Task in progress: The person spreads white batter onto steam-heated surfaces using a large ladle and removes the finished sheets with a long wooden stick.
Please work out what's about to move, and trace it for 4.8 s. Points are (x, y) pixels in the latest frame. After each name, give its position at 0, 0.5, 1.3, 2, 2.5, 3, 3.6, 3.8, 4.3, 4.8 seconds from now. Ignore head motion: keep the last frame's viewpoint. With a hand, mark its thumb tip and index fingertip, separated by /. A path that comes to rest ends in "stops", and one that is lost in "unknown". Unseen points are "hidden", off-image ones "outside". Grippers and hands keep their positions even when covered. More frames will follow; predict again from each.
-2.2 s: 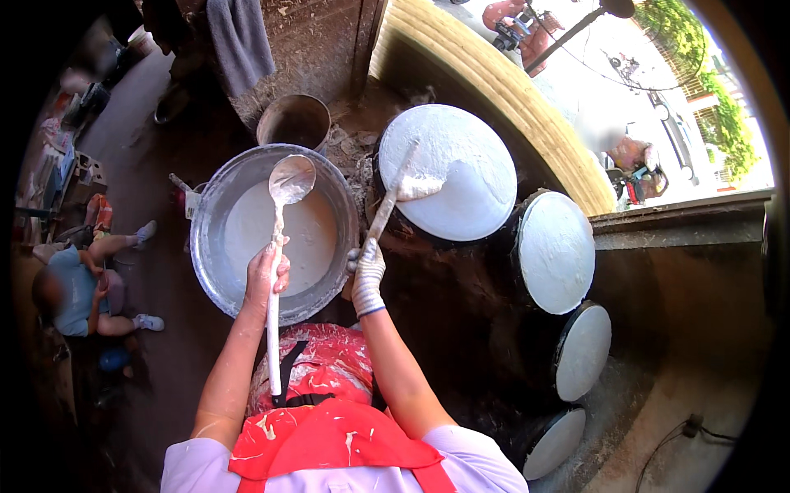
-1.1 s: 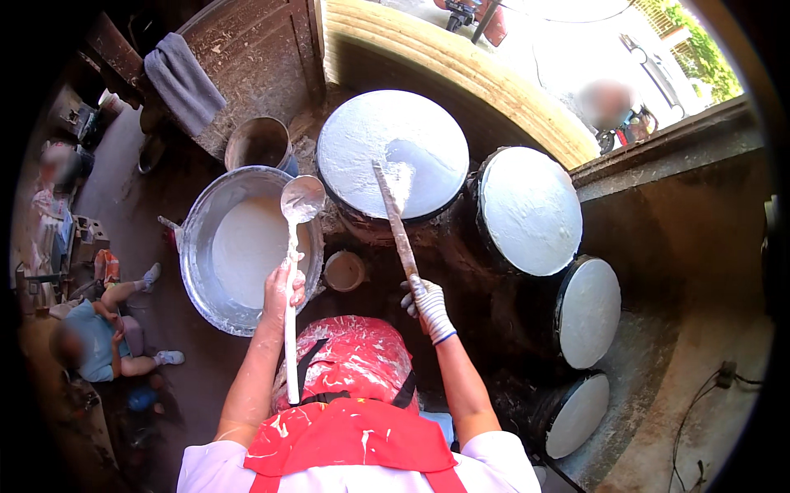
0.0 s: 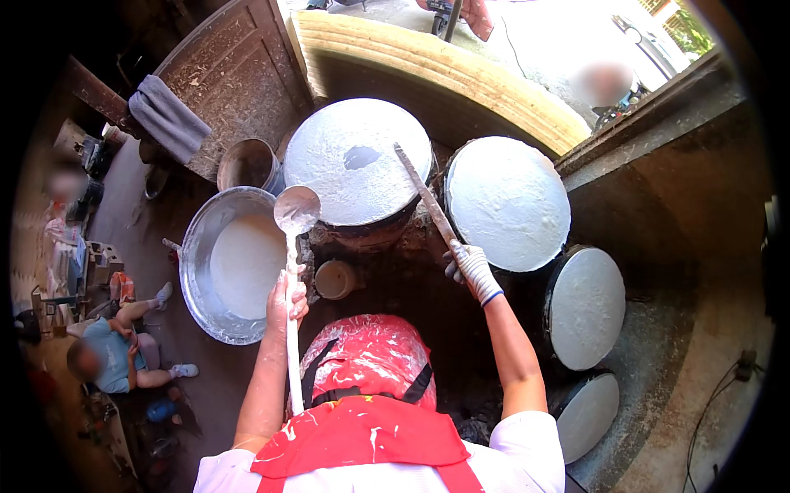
metal ladle with long white handle: (291, 259) (301, 261) (275, 248) (279, 247) (267, 249) (286, 238) (301, 194) (319, 203) (258, 163) (224, 243)
long flat wooden stick: (430, 205) (431, 214) (430, 174) (403, 192) (418, 203) (396, 175) (407, 203) (365, 237) (377, 227) (347, 209)
left hand: (281, 274)/(301, 268) (288, 276)/(310, 271) (263, 267)/(286, 262) (264, 264)/(288, 261) (255, 267)/(280, 263) (272, 257)/(298, 252) (299, 192)/(312, 199) (314, 201)/(328, 209) (255, 159)/(272, 153) (217, 246)/(229, 237)
right hand: (450, 246)/(443, 263) (455, 251)/(450, 267) (437, 227)/(445, 205) (407, 223)/(413, 208) (411, 243)/(420, 227) (399, 220)/(404, 201) (426, 251)/(423, 241) (373, 266)/(372, 255) (372, 282)/(377, 262) (365, 262)/(373, 241)

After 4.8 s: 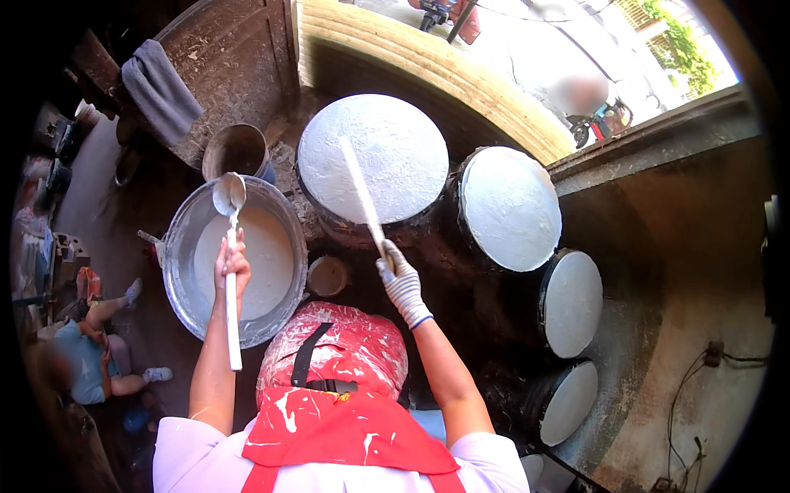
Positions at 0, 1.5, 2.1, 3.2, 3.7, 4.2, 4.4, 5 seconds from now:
metal ladle with long white handle: (232, 238) (246, 282) (318, 263) (381, 290) (366, 296) (426, 343) (436, 351) (406, 335)
long flat wooden stick: (368, 207) (356, 180) (520, 243) (563, 153) (589, 355) (387, 434) (423, 407) (428, 397)
round thin cooked sheet: (510, 208) (510, 208) (510, 208) (515, 208) (529, 335) (423, 447) (421, 433) (421, 433)
left hand: (223, 241)/(239, 231) (238, 300)/(253, 287) (304, 275)/(330, 279) (366, 293)/(382, 305) (354, 288)/(364, 304) (426, 334)/(429, 351) (433, 343)/(435, 358) (398, 329)/(406, 343)
right hand: (384, 260)/(393, 240) (389, 198)/(385, 188) (530, 315)/(526, 313) (572, 211)/(573, 208) (582, 395)/(593, 389) (391, 470)/(400, 465) (392, 443)/(402, 442) (396, 422)/(404, 422)

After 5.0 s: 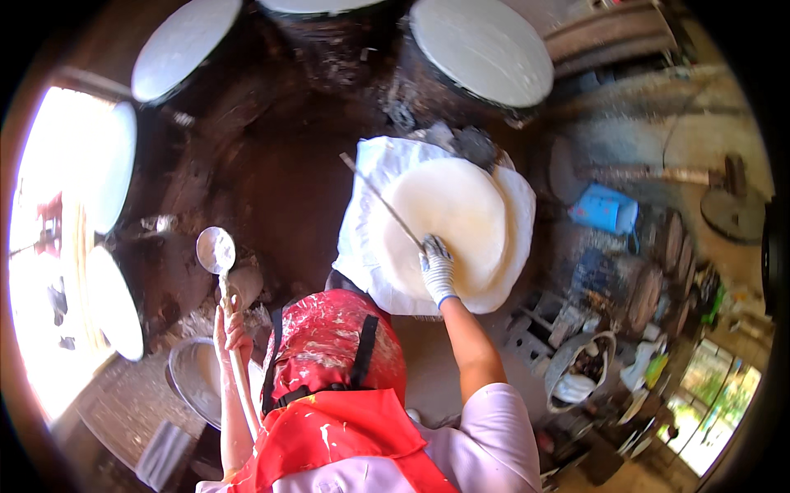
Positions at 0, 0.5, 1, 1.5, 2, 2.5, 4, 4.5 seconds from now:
metal ladle with long white handle: (226, 299) (240, 364) (262, 385) (253, 390) (278, 366) (234, 432) (115, 185) (140, 147)
long flat wooden stick: (388, 206) (275, 253) (259, 269) (228, 290) (242, 377) (221, 398) (146, 151) (174, 138)
left hand: (218, 311)/(234, 299) (243, 375)/(249, 363) (269, 399)/(272, 385) (259, 398)/(258, 383) (274, 367)/(280, 363) (238, 438)/(234, 424) (116, 186)/(121, 179) (141, 146)/(141, 141)
right hand: (422, 254)/(425, 242) (294, 264)/(297, 273) (264, 267)/(259, 268) (230, 283)/(247, 276) (244, 365)/(248, 359) (246, 388)/(229, 384) (196, 168)/(181, 144) (198, 174)/(199, 152)

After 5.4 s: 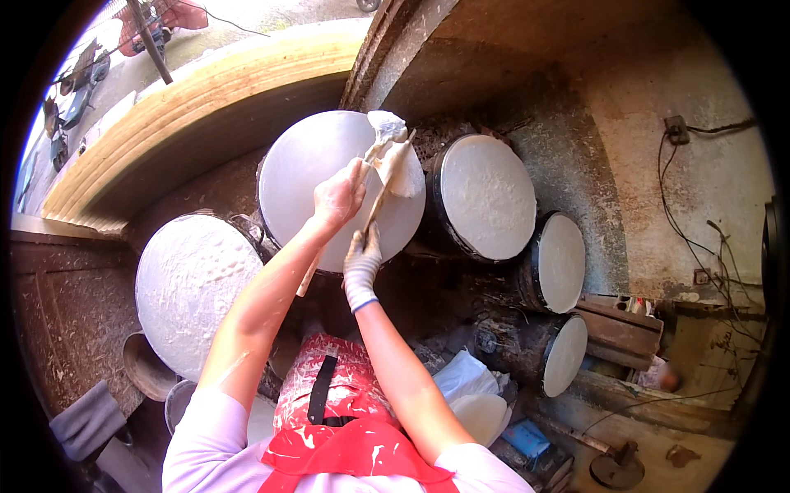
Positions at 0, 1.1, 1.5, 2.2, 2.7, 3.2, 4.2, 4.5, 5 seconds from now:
metal ladle with long white handle: (360, 173) (309, 178) (308, 183) (292, 207) (291, 217) (284, 227) (268, 257) (264, 267) (260, 280)
long flat wooden stick: (386, 185) (361, 180) (346, 186) (388, 181) (393, 165) (376, 159) (344, 165) (343, 207) (355, 220)
left hand: (361, 187)/(360, 163) (314, 191)/(304, 170) (314, 194)/(301, 175) (304, 211)/(292, 199) (306, 219)/(295, 209) (299, 230)/(286, 222) (281, 260)/(271, 251) (274, 271)/(267, 264) (269, 279)/(264, 272)
right hand: (359, 234)/(373, 224) (359, 234)/(369, 222) (352, 240)/(356, 228) (388, 233)/(385, 226) (400, 215)/(399, 209) (398, 205)/(395, 196) (388, 202)/(383, 196) (400, 220)/(392, 211) (417, 217)/(408, 211)

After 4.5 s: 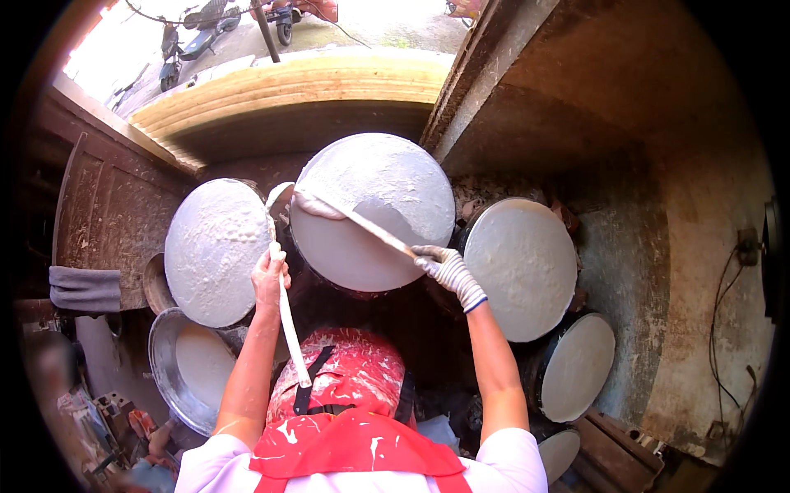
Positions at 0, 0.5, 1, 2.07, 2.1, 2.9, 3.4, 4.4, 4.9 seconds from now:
metal ladle with long white handle: (274, 246) (266, 255) hidden (256, 295) (253, 299) (242, 331) (260, 336) (307, 350) (310, 350)
long flat wooden stick: (368, 226) (372, 241) (442, 243) (302, 268) (300, 264) (314, 290) (381, 313) (426, 303) (450, 290)
right hand: (416, 259)/(414, 247) (432, 262)/(428, 253) (440, 298)/(444, 288) (306, 305)/(308, 293) (301, 298)/(300, 290) (316, 331)/(309, 328) (374, 353)/(365, 354) (436, 338)/(429, 347) (457, 334)/(449, 345)

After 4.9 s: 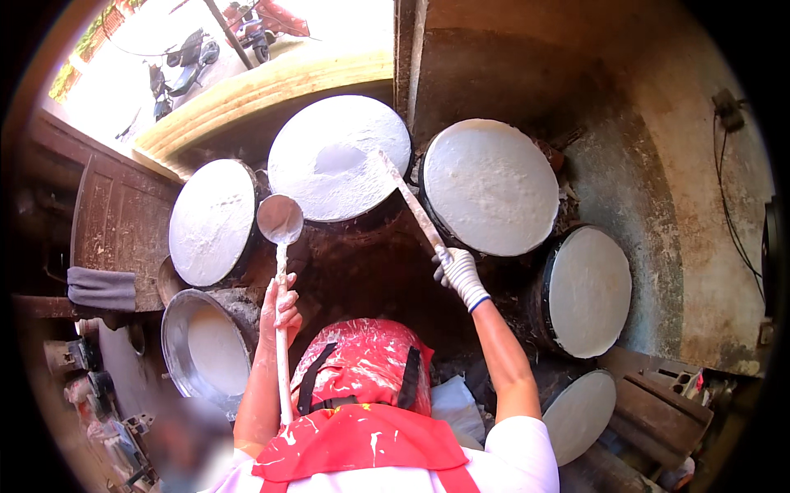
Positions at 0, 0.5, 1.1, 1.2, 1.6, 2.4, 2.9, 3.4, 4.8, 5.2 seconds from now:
metal ladle with long white handle: (280, 274) (277, 267) (255, 267) (259, 268) (256, 270) (254, 273) (249, 271) (261, 253) (237, 206) (258, 201)
long flat wooden stick: (416, 210) (403, 233) (404, 192) (382, 194) (362, 196) (346, 203) (372, 199) (355, 178) (345, 224) (419, 188)
left hand: (271, 283)/(292, 277) (263, 274)/(289, 271) (243, 274)/(269, 274) (244, 274)/(270, 275) (240, 278)/(267, 279) (239, 281)/(264, 281) (241, 286)/(261, 280) (250, 257)/(275, 253) (228, 204)/(243, 202) (249, 209)/(272, 204)
right hand: (433, 253)/(430, 270) (422, 267)/(420, 285) (406, 246)/(415, 223) (387, 244)/(396, 221) (367, 245)/(376, 228) (354, 252)/(361, 233) (364, 248)/(373, 230) (383, 217)/(384, 202) (328, 277)/(337, 258) (411, 253)/(421, 248)

